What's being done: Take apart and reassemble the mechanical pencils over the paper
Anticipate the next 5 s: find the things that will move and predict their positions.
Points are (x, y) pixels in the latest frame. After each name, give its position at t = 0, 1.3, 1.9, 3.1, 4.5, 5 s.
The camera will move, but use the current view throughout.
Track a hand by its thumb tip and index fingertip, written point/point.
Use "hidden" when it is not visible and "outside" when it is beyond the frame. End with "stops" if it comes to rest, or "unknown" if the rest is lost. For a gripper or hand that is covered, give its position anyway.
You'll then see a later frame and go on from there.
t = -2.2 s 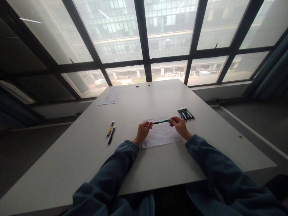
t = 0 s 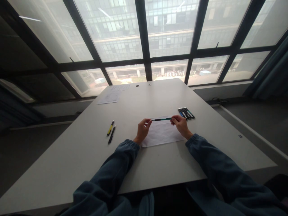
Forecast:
teal and black pencil barrel: (164, 119) (173, 116) (173, 115) (164, 122) stops
thin inner refill tube: (153, 120) (154, 117) (152, 117) (159, 123) (163, 124) (163, 124)
small metal cone tip: (151, 120) (147, 119) (146, 118) hidden (154, 126) (154, 126)
left hand: (152, 121)/(152, 121) (147, 119)/(147, 120) (145, 118)/(146, 120) (155, 123)/(156, 122) (154, 128)/(156, 127) (158, 129)/(156, 120)
right hand: (171, 118)/(172, 118) (179, 115)/(179, 114) (179, 115)/(179, 114) (162, 125)/(161, 123) (165, 125)/(163, 125) (165, 124)/(164, 125)

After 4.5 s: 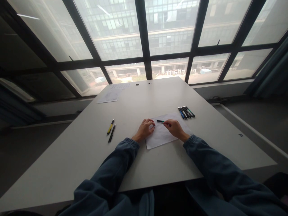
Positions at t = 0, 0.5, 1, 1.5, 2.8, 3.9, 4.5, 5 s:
thin inner refill tube: (162, 124) (162, 123) (161, 126) (162, 125) (167, 127) stops
left hand: (153, 128)/(156, 126) (158, 128)/(156, 119) (160, 129)/(160, 123) (158, 126)/(157, 126) (145, 118)/(148, 120) (151, 124)/(153, 122) (154, 128)/(155, 128) (154, 125)/(155, 126)
right hand: (164, 124)/(163, 125) (165, 124)/(164, 125) (164, 126)/(162, 127) (165, 126)/(164, 126) (174, 115)/(174, 120) (173, 117)/(173, 121) (168, 127)/(168, 127) (168, 127)/(168, 127)

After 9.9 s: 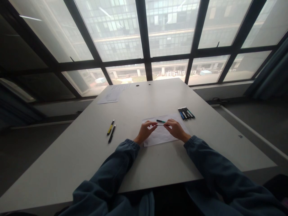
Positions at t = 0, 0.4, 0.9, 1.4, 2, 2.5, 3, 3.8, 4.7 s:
teal and black pencil barrel: (164, 122) (164, 122) (164, 122) (164, 122) (166, 122) (174, 116) (174, 117) (174, 117) (165, 123)
thin inner refill tube: (161, 125) (161, 126) (160, 127) (159, 122) (159, 122) (157, 120) (157, 121) (157, 121) hidden
left hand: (157, 126)/(158, 124) (158, 127)/(159, 125) (157, 128)/(158, 128) (154, 125)/(155, 124) (154, 124)/(154, 124) (151, 123)/(151, 123) (152, 124)/(152, 123) (151, 123)/(152, 123) (155, 125)/(155, 125)
right hand: (165, 126)/(163, 127) (165, 126)/(163, 127) (164, 127)/(163, 129) (174, 118)/(170, 116) (170, 123)/(170, 123) (178, 117)/(178, 117) (177, 118)/(177, 117) (177, 118)/(177, 118) (169, 123)/(169, 122)

